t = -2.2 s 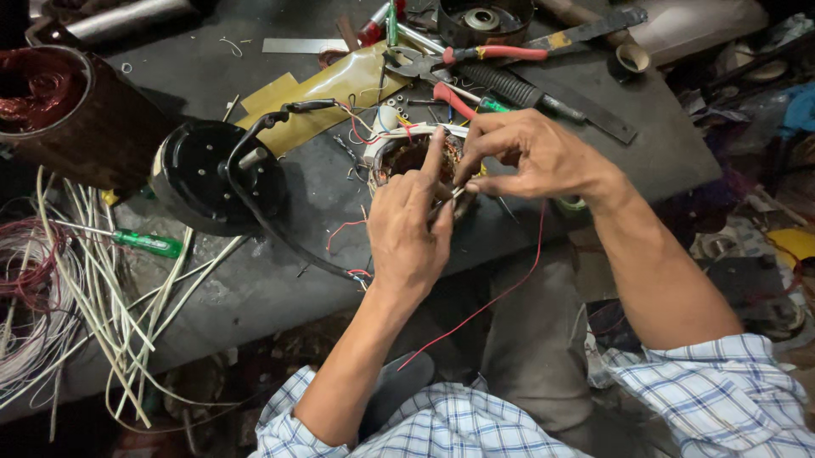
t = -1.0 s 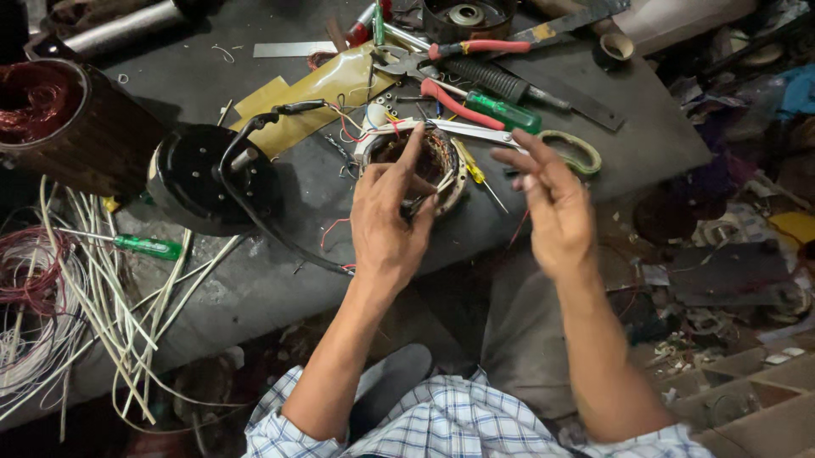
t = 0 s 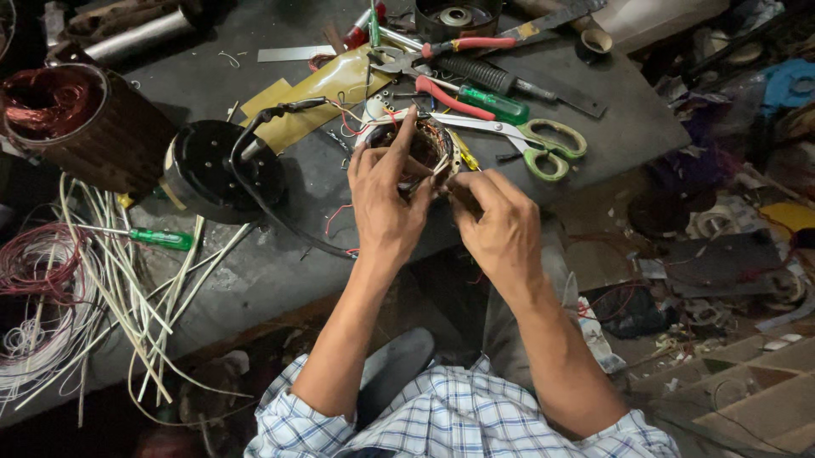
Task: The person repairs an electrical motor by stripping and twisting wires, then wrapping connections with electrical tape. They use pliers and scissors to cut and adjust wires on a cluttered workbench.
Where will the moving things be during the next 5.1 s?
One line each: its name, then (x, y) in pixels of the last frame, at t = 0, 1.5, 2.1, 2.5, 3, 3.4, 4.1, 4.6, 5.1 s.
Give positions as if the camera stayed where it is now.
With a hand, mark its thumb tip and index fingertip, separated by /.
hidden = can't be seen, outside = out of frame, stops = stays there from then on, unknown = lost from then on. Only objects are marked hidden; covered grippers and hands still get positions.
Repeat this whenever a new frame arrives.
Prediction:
thin red wire: (448, 191) (482, 240) (438, 181) (442, 184) (490, 214) (442, 214) (388, 271) (398, 270) (397, 267)
left hand: (430, 185)/(411, 109) (429, 186)/(397, 108) (432, 184)/(379, 103) (434, 187)/(392, 107) (433, 187)/(390, 109) (436, 184)/(390, 109) (437, 169)/(447, 111) (440, 181)/(463, 111) (443, 182)/(458, 105)
right hand: (457, 198)/(458, 178) (444, 176)/(433, 166) (447, 198)/(437, 167) (453, 199)/(451, 174) (459, 171)/(449, 142) (445, 173)/(434, 154) (457, 183)/(465, 156) (461, 173)/(471, 159) (456, 182)/(470, 159)

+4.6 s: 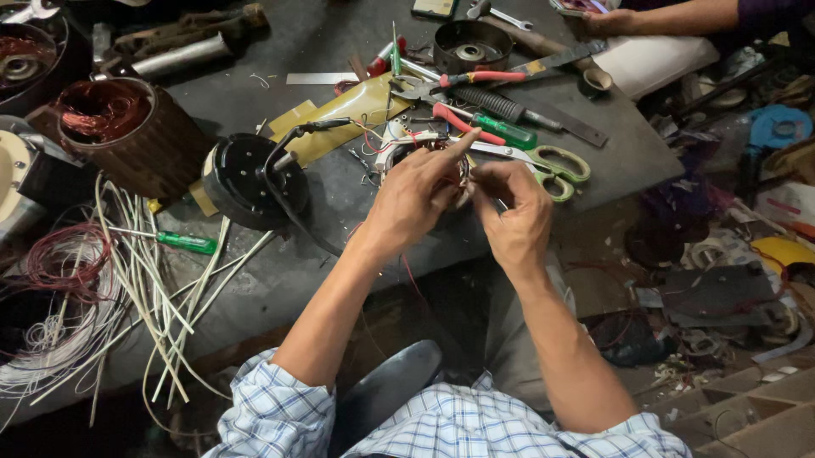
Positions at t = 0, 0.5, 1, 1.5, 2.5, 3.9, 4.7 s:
thin red wire: (410, 274) (409, 270) (408, 268) (408, 262) (429, 176) (442, 191) (445, 201)
left hand: (451, 191)/(475, 127) (453, 193)/(470, 122) (455, 189)/(464, 116) (450, 188)/(455, 117) (436, 183)/(444, 114) (418, 189)/(424, 178) (426, 185)/(419, 182)
right hand: (471, 184)/(480, 172) (465, 193)/(479, 172) (462, 197)/(483, 158) (456, 199)/(469, 180) (454, 214)/(462, 208) (456, 205)/(471, 205) (465, 224)/(473, 227)

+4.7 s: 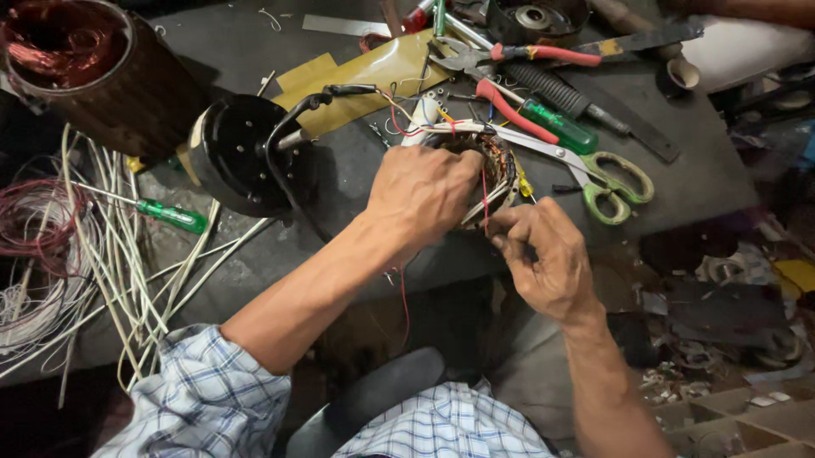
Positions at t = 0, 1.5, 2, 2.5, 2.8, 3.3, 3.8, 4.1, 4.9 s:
thin red wire: (485, 204) (497, 231) (491, 206) (479, 197) (469, 198) (462, 208) (476, 203) (461, 197) (478, 206)
left hand: (464, 179)/(456, 172) (495, 203)/(501, 166) (484, 213)/(489, 161) (486, 204)/(475, 139) (479, 197)/(453, 138) (477, 208)/(449, 150) (495, 211)/(474, 137) (487, 198)/(460, 128) (500, 212)/(493, 136)
right hand: (504, 234)/(515, 242) (513, 239)/(520, 231) (507, 208)/(511, 197) (500, 203)/(503, 188) (496, 200)/(499, 187) (500, 216)/(499, 199) (501, 210)/(499, 185) (497, 213)/(491, 184) (512, 212)/(509, 189)

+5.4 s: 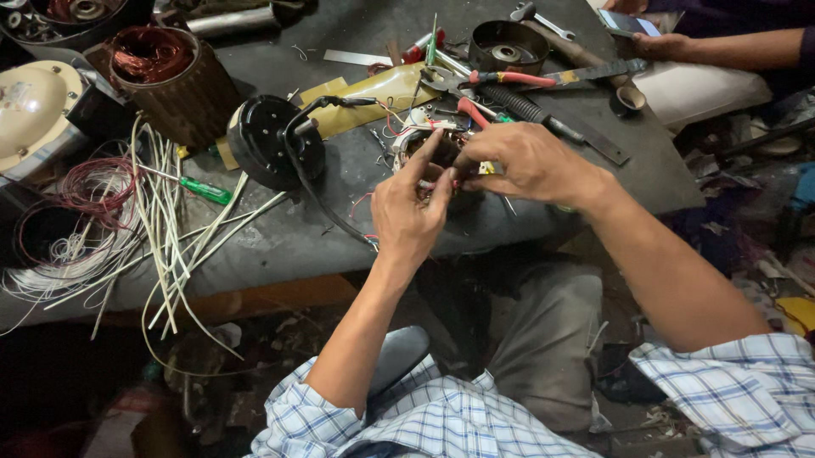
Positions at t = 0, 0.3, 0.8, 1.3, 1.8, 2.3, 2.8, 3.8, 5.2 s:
left hand: (451, 175)/(440, 128) (442, 177)/(442, 126) (452, 181)/(428, 119) (452, 180)/(424, 117) (450, 181)/(427, 115) (451, 179)/(429, 102) (450, 180)/(427, 99) (447, 181)/(465, 107) (449, 180)/(468, 97)
right hand: (469, 190)/(464, 167) (463, 177)/(461, 160) (463, 179)/(462, 164) (459, 181)/(456, 167) (460, 187)/(462, 175) (465, 181)/(467, 171) (466, 189)/(474, 175) (466, 194)/(474, 177) (469, 200)/(473, 182)

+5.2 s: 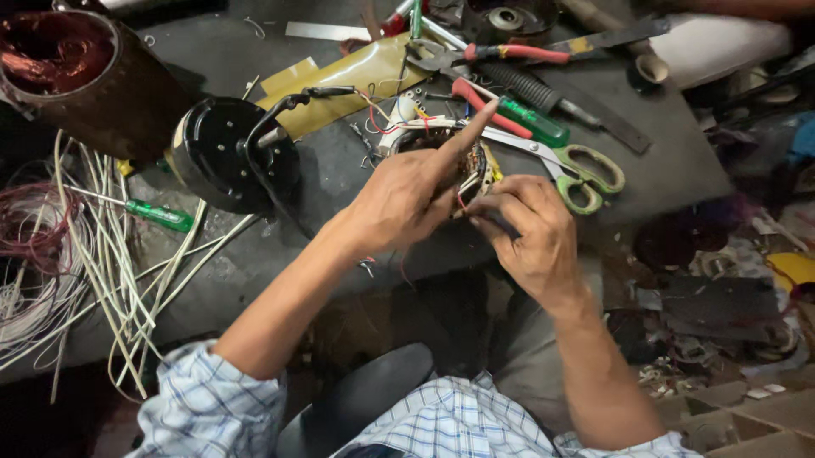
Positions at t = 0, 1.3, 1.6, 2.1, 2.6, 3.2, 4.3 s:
thin red wire: (460, 202) (476, 194) (477, 195) (476, 192) (468, 208) hidden hidden
green-handled scissors: (555, 159) (542, 289) (501, 296) (475, 257) (487, 266) (585, 307) (615, 268)
left hand: (454, 198)/(481, 98) (463, 198)/(460, 113) (458, 199)/(455, 109) (464, 201)/(458, 109) (449, 207)/(434, 101) (309, 299)/(229, 255) (367, 261)/(320, 206)
right hand: (478, 220)/(483, 201) (608, 367)/(542, 292) (576, 367)/(498, 308) (550, 295)/(470, 264) (547, 320)/(479, 272) (610, 376)/(573, 308) (600, 310)/(646, 243)

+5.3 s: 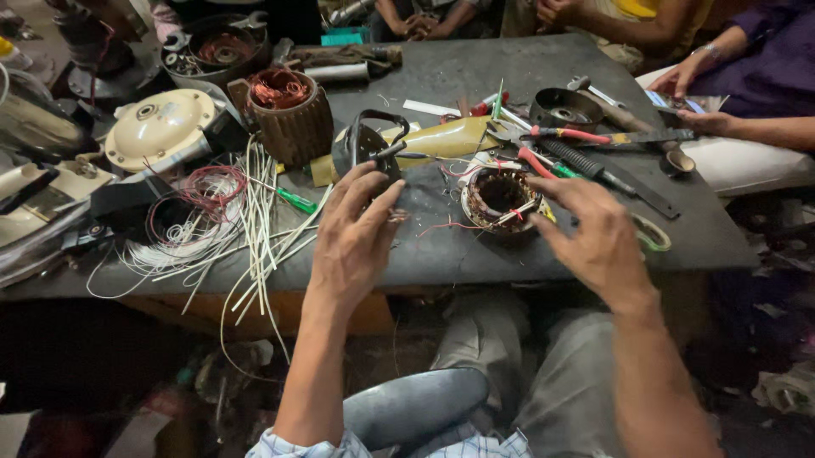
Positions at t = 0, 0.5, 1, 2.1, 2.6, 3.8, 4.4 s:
black sleeved cable: (357, 127) (357, 40) (389, 87) (330, 142) (309, 140) (324, 132) (331, 133)
black motor end cover with bearing: (567, 112) (567, 112) (554, 105) (518, 180) (596, 153) (581, 154) (581, 154)
left hand: (399, 219)/(400, 183) (383, 143)/(388, 111) (386, 137)/(390, 110) (341, 241)/(344, 219) (214, 187)/(223, 164) (230, 169)/(201, 180) (216, 94)/(167, 67)
right hand: (535, 221)/(538, 180) (602, 145)/(609, 121) (555, 118)/(562, 112) (532, 238)/(533, 229) (592, 182)/(602, 175) (431, 136)/(436, 140) (429, 142)/(439, 140)

